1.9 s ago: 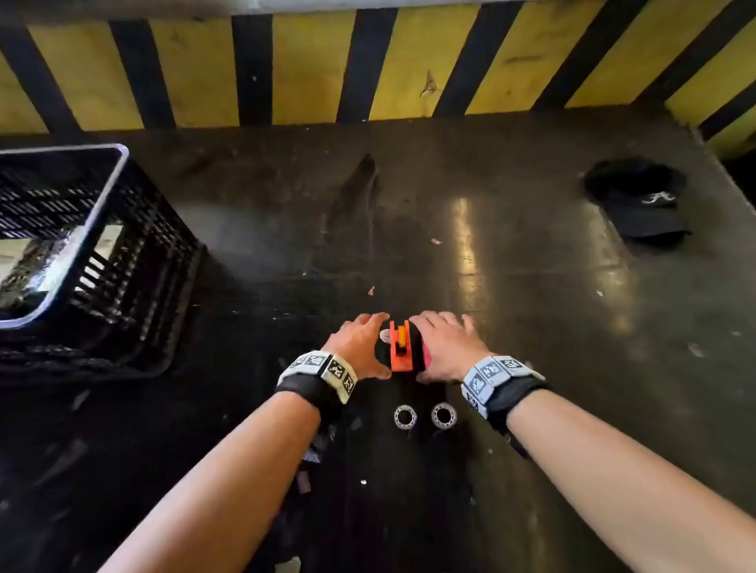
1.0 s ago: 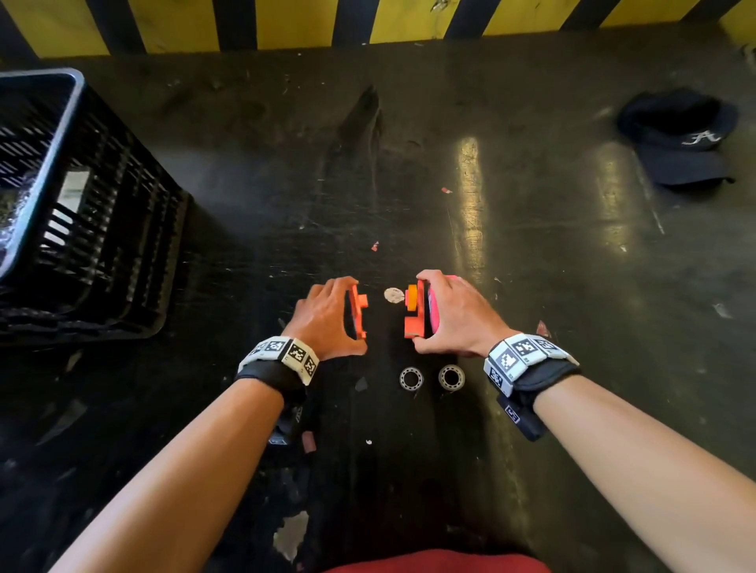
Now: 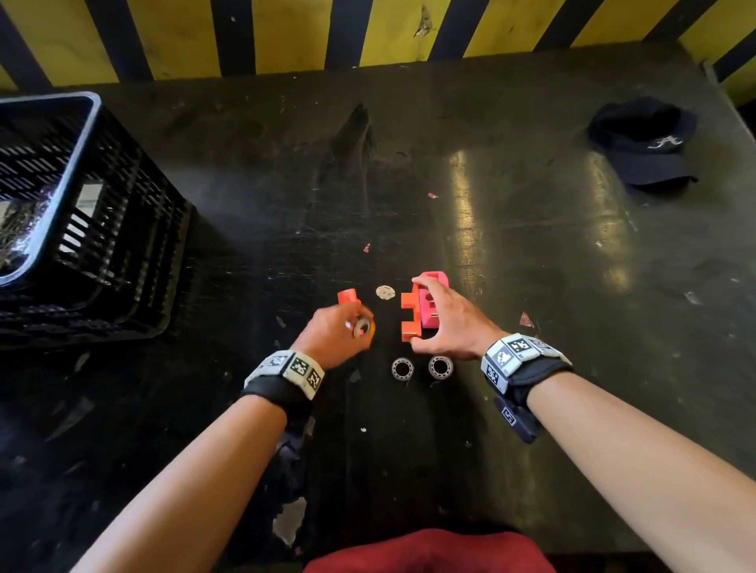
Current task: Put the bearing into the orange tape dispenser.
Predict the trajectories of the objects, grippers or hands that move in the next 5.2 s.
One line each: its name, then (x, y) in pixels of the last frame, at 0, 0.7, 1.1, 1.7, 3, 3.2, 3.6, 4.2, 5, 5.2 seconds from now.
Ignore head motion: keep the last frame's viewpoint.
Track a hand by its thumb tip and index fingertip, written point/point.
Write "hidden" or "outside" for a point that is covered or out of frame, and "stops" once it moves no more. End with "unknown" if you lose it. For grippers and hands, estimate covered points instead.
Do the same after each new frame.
orange tape dispenser body: (412, 314) (429, 324) (415, 321) (409, 315) (410, 300) (410, 301) (405, 298) stops
orange dispenser side cover: (347, 299) (347, 299) (347, 299) (347, 299) (392, 280) (393, 284) (393, 286) (394, 290) (390, 305) (392, 301)
yellow bearing-like tape roll: (364, 327) (360, 351) (358, 364) stops
white bearing-like tape roll: (403, 369) (401, 365) (398, 308) (404, 297) (406, 280) (407, 280) (406, 281) (402, 273) (400, 282) (404, 275)
left hand: (370, 334)/(372, 316) (399, 374)/(411, 350) (396, 319)/(398, 298) (395, 304)/(388, 276) (395, 308)/(387, 265) (391, 311)/(387, 265) (395, 309)/(391, 262) (402, 299)/(394, 264) (402, 275)/(402, 274) (403, 282)/(402, 284)
right hand: (411, 343)/(416, 281) (424, 350)/(430, 287) (410, 346)/(414, 287) (405, 335)/(403, 286) (407, 314)/(408, 273) (408, 316)/(410, 273) (404, 317)/(404, 270) (404, 302)/(409, 251) (398, 320)/(403, 260) (400, 312)/(406, 259)

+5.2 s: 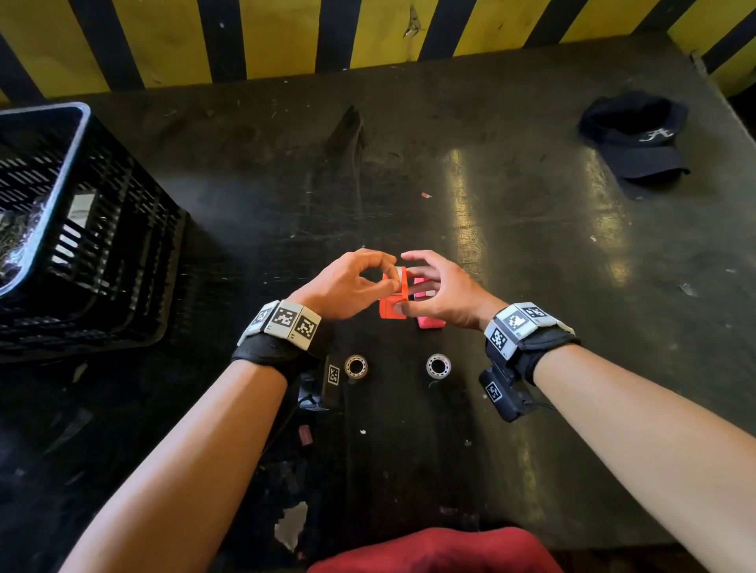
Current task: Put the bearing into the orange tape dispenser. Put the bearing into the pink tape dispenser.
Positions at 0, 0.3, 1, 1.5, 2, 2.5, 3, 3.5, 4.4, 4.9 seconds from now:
orange dispenser side cover: (384, 302) (386, 301) (385, 302) (386, 299) (383, 285) stops
white bearing-like tape roll: hidden (429, 290) (429, 290) (429, 290) (429, 290) (429, 290) (428, 290) (425, 281) (399, 287) (396, 302)
left hand: (397, 283)/(396, 285) (395, 294)/(395, 296) (392, 274)/(386, 254) (393, 321)/(394, 260) (394, 319)/(385, 244) (391, 326)/(382, 260) (399, 318)/(383, 248) (429, 297)/(426, 272) (400, 300)/(401, 279) (399, 313)/(397, 294)
right hand: (395, 313)/(399, 260) (393, 305)/(398, 264) (399, 316)/(398, 274) (401, 327)/(402, 275) (397, 322)/(396, 260) (398, 327)/(394, 266) (433, 329)/(432, 270) (429, 323)/(430, 260) (409, 288)/(411, 282) (413, 303)/(419, 301)

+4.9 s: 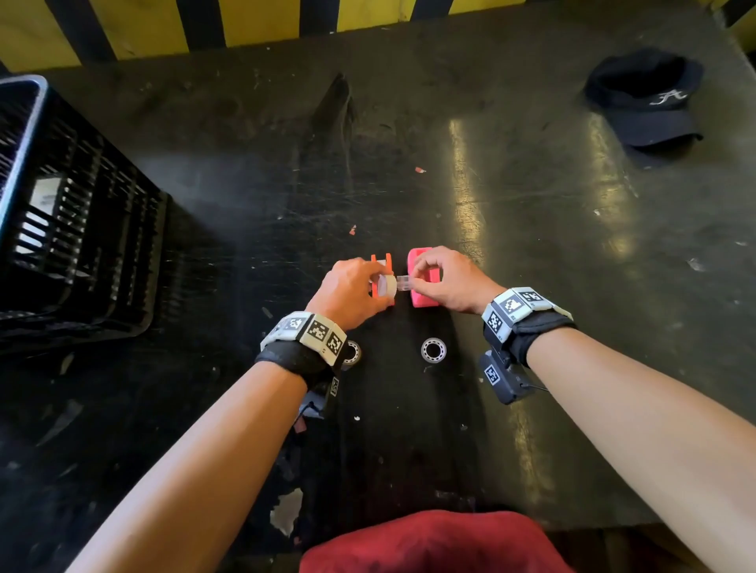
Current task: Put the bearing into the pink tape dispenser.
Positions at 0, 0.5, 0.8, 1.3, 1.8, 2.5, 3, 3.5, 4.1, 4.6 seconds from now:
pink tape dispenser: (423, 278) (423, 278) (423, 278) (423, 278) (423, 278) (424, 276) (424, 277) (410, 283) stops
white bearing-like tape roll: (433, 350) (433, 350) (431, 349) (403, 299) (405, 297) (403, 285) (405, 269) (409, 272) (406, 273) (407, 265)
white bearing-like tape roll: (387, 286) (389, 311) (389, 325) (390, 348) stops
small clear plastic spindle: (403, 282) (439, 309) (451, 305) (415, 299) (413, 296) hidden hidden hidden hidden hidden
left hand: (391, 298)/(389, 277) (414, 353)/(419, 322) (428, 357)/(440, 332) (403, 317)/(400, 290) (402, 315)/(404, 285) (403, 303)/(402, 274) (404, 283)/(404, 255) (406, 288)/(405, 257) (406, 284)/(397, 259) (408, 283)/(406, 277)
right hand: (405, 286)/(412, 285) (443, 308)/(450, 307) (453, 305)/(458, 305) (422, 300)/(422, 302) (414, 300)/(412, 301) (426, 305)/(432, 254) (419, 315)/(424, 247) (408, 321)/(409, 246) (403, 321)/(408, 254) (404, 315)/(408, 254)

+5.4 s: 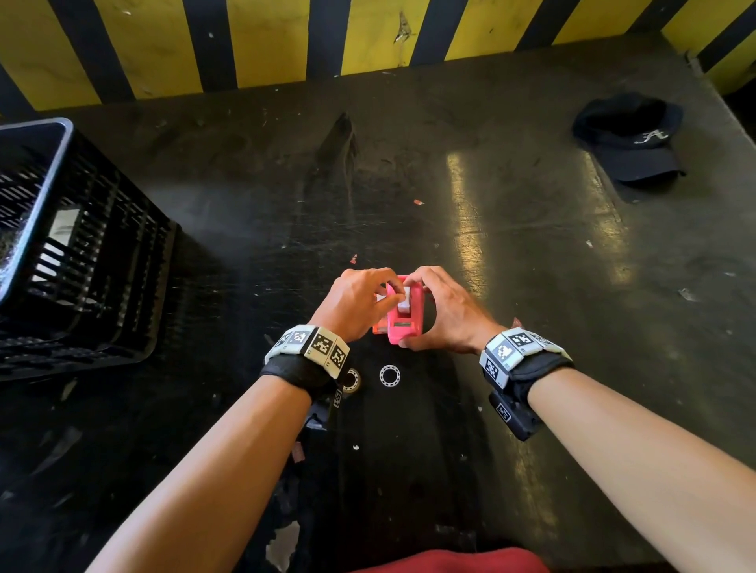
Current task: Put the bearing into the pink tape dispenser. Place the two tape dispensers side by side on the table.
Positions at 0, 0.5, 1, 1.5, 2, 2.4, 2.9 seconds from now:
pink tape dispenser: (405, 311) (405, 309) (419, 304) (419, 302) (417, 296) stops
yellow bearing-like tape roll: (351, 380) (351, 380) (351, 380) (351, 380) (348, 379) (347, 383) (309, 316)
white bearing-like tape roll: (404, 300) (403, 298) (420, 296) stops
white bearing-like tape roll: (390, 376) (390, 376) (390, 376) (390, 376) (390, 376) (389, 380) (335, 315)
left hand: (399, 298)/(400, 293) (397, 330)/(397, 324) (350, 312)/(369, 321) (343, 355)/(351, 342) (351, 388)/(356, 352) (347, 395)/(353, 364) (315, 323)/(309, 304)
right hand: (402, 346)/(406, 286) (397, 342)/(403, 286) (416, 338)/(419, 270) (422, 334)/(417, 273) (388, 347)/(392, 318) (393, 393)/(380, 371) (340, 323)/(328, 301)

